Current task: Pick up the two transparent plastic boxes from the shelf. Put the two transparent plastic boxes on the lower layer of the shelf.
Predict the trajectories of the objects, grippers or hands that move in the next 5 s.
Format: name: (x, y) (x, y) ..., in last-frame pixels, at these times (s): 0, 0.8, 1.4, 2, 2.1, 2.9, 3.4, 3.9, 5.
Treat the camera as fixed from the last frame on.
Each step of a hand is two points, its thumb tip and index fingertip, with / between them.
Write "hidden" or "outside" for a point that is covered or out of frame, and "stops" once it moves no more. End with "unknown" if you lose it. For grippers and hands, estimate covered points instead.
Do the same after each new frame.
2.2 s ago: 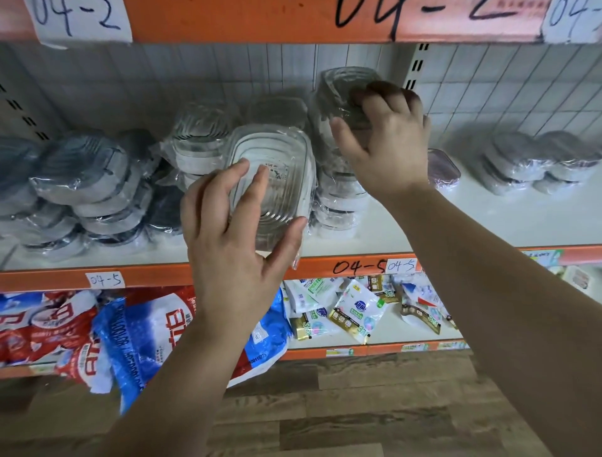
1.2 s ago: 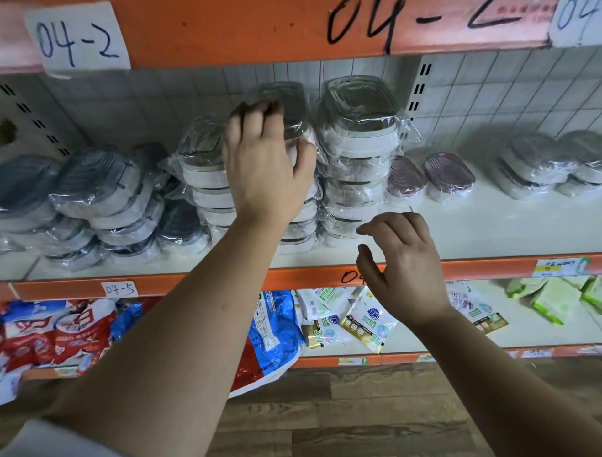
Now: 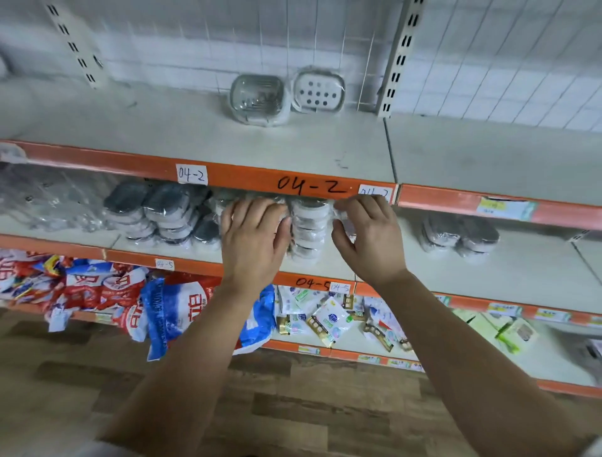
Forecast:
clear grey-lidded plastic box: (259, 99) (259, 99) (262, 96) (251, 114) (249, 114) (246, 113) (246, 124) (258, 179) (306, 257)
clear grey-lidded plastic box: (318, 90) (318, 90) (318, 90) (318, 90) (313, 91) (316, 114) (312, 133) (339, 176) (355, 262)
left hand: (281, 214)/(278, 208) (249, 107)/(246, 95) (256, 115)/(258, 90) (252, 124)/(244, 110) (249, 122)/(241, 109) (247, 120)/(240, 110) (249, 129)/(241, 114) (264, 197)/(243, 169) (316, 272)/(296, 250)
right hand: (341, 219)/(341, 210) (305, 110)/(309, 105) (312, 111)/(314, 111) (315, 85)/(322, 72) (316, 82)/(327, 67) (320, 114)/(327, 113) (309, 135)/(329, 129) (336, 191)/(347, 175) (352, 270)/(363, 266)

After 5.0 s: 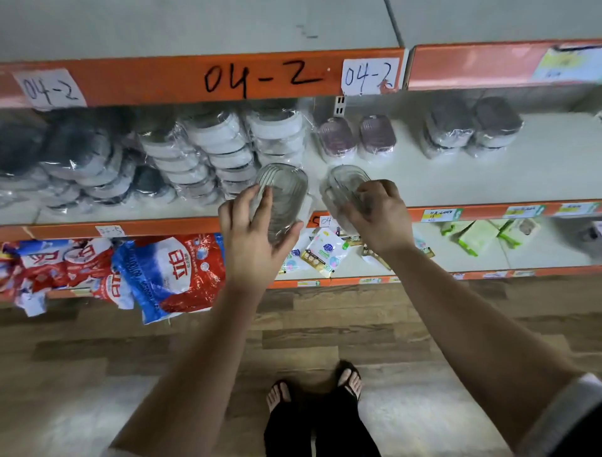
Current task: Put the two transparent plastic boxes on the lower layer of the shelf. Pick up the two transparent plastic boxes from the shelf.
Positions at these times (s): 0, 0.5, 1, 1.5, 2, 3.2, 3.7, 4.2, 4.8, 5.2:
clear grey-lidded plastic box: (279, 198) (284, 205) (297, 214) (299, 211) (312, 209) (332, 155) (327, 159) stops
clear grey-lidded plastic box: (347, 191) (331, 173) (332, 168) (328, 172) (326, 170) hidden (328, 181) (328, 181) (328, 181) hidden
left hand: (296, 215)/(264, 190) (297, 220)/(267, 201) (309, 226)/(281, 209) (309, 222)/(281, 207) (322, 222)/(295, 207) (343, 173)/(324, 151) (346, 201)/(332, 191) (308, 136)/(294, 157) outside/(66, 1) outside
right hand: (345, 204)/(358, 194) (328, 177)/(338, 170) (325, 174)/(336, 166) (320, 177)/(333, 170) (341, 179)/(338, 172) (373, 201)/(372, 195) (384, 202)/(383, 193) (378, 118)/(372, 125) outside outside

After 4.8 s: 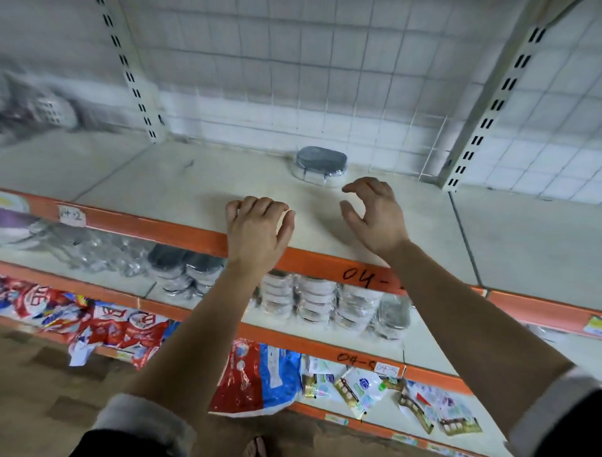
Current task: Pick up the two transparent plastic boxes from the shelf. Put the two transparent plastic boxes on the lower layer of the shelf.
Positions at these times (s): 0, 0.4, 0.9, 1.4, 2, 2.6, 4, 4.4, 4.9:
blue-lidded plastic box: (320, 165) (316, 164) (282, 174) (188, 172) (89, 153) (82, 148) (159, 287) (209, 302) (236, 273)
purple-lidded plastic box: hidden hidden outside outside outside outside (44, 267) (112, 279) (154, 262)
left hand: (286, 210)/(279, 214) (253, 178)/(253, 182) (240, 174)/(243, 179) (118, 158)/(126, 161) outside outside (44, 284)/(44, 258) (114, 296)/(113, 272) (161, 276)/(149, 255)
right hand: (345, 204)/(345, 194) (321, 170)/(329, 151) (272, 180)/(287, 176) (171, 176)/(186, 160) (54, 155)/(77, 139) (51, 151)/(70, 134) (111, 304)/(151, 287) (181, 311)/(205, 304) (218, 278)/(235, 277)

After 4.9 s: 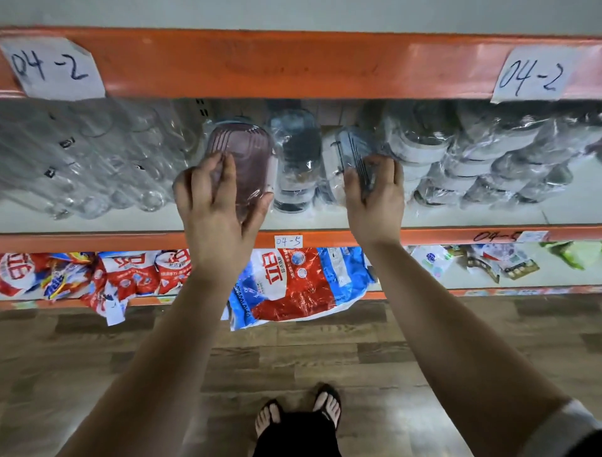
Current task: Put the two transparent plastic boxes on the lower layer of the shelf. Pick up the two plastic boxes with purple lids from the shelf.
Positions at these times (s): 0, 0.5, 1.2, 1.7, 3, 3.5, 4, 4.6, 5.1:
blue-lidded plastic box: (352, 162) (347, 159) (347, 162) (348, 163) hidden hidden hidden hidden (369, 190)
purple-lidded plastic box: (241, 167) (243, 160) (243, 165) (245, 166) (225, 168) (201, 170) (206, 170) (348, 219) (587, 264)
blue-lidded plastic box: (294, 139) (294, 139) (294, 139) (294, 139) (326, 125) (336, 119) (337, 121) (337, 121) hidden
left hand: (265, 188)/(222, 158) (267, 180)/(226, 152) (267, 188)/(228, 161) (268, 189)/(229, 161) (249, 189)/(207, 161) (227, 189)/(183, 162) (230, 191)/(187, 163) (371, 254)/(334, 210) outside/(589, 258)
right hand: (351, 171)/(363, 166) (335, 170)/(350, 163) (337, 182)/(349, 164) (342, 188)/(345, 168) (320, 150)/(338, 144) (311, 148)/(326, 142) (317, 155)/(326, 151) (424, 228)/(425, 212) outside

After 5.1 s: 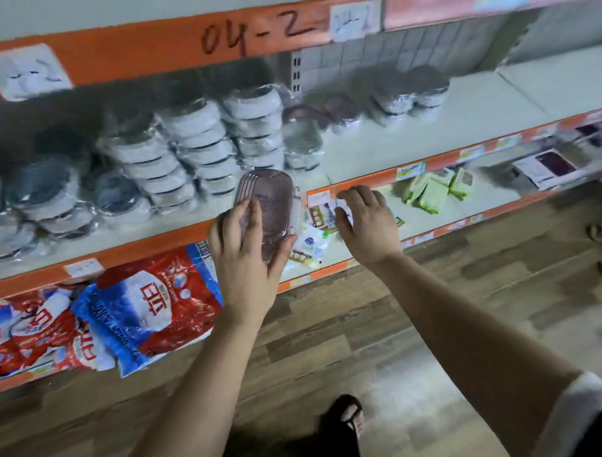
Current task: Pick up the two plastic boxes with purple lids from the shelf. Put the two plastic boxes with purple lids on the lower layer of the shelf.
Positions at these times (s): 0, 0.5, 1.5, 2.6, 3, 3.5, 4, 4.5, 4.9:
purple-lidded plastic box: (266, 209) (336, 178) (361, 144) (365, 145) (365, 145) (376, 135) stops
purple-lidded plastic box: (306, 117) (306, 117) (306, 117) (320, 115) (327, 110) stops
left hand: (287, 229)/(252, 204) (363, 190)/(330, 170) (386, 145)/(361, 141) (355, 121)/(328, 114) (356, 122)/(335, 111) (386, 145)/(367, 131) (394, 151)/(378, 151) (336, 139)/(310, 146) outside
right hand: (341, 207)/(343, 199) (393, 185)/(391, 179) (413, 153)/(407, 153) (405, 158)/(401, 160) (405, 159)/(401, 160) (404, 159)/(400, 160) (426, 141)/(417, 142) (383, 106)/(365, 110) (68, 129)/(57, 129)

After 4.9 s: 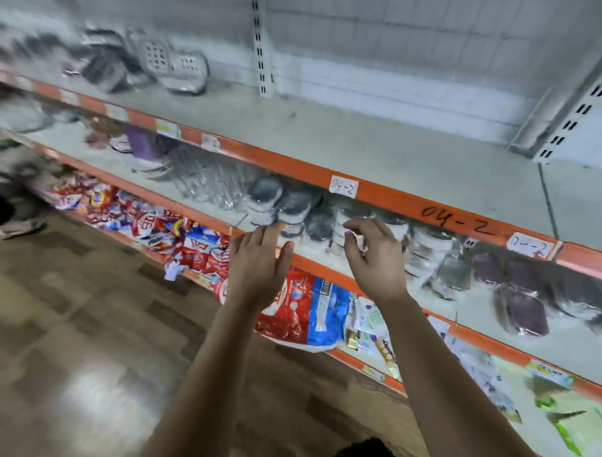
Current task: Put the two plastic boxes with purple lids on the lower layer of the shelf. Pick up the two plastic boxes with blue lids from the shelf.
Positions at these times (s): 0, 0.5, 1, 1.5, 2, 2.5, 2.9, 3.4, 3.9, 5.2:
blue-lidded plastic box with perforated base: (183, 82) (183, 82) (183, 82) (181, 79) (192, 88) (179, 80) (192, 79) (211, 92) (206, 87) (217, 91)
blue-lidded plastic box with perforated base: (189, 64) (189, 64) (189, 64) (189, 64) (189, 64) (189, 64) (189, 64) (189, 64) (192, 67) (179, 83)
left hand: (287, 242)/(279, 232) (176, 169)/(179, 162) (124, 105)/(129, 105) (122, 83)/(134, 86) (142, 78)/(155, 84) (139, 75)/(155, 80) (139, 76)/(155, 80) (146, 77)/(158, 81) (173, 52)/(178, 46) (163, 85)/(175, 85)
right hand: (351, 233)/(345, 226) (232, 146)/(232, 144) (168, 98)/(169, 97) (167, 88)/(179, 82) (180, 98)/(189, 86) (170, 71)/(178, 67) (177, 74)/(191, 65) (200, 82)/(216, 85) (185, 84)/(211, 86) (198, 89)/(219, 88)

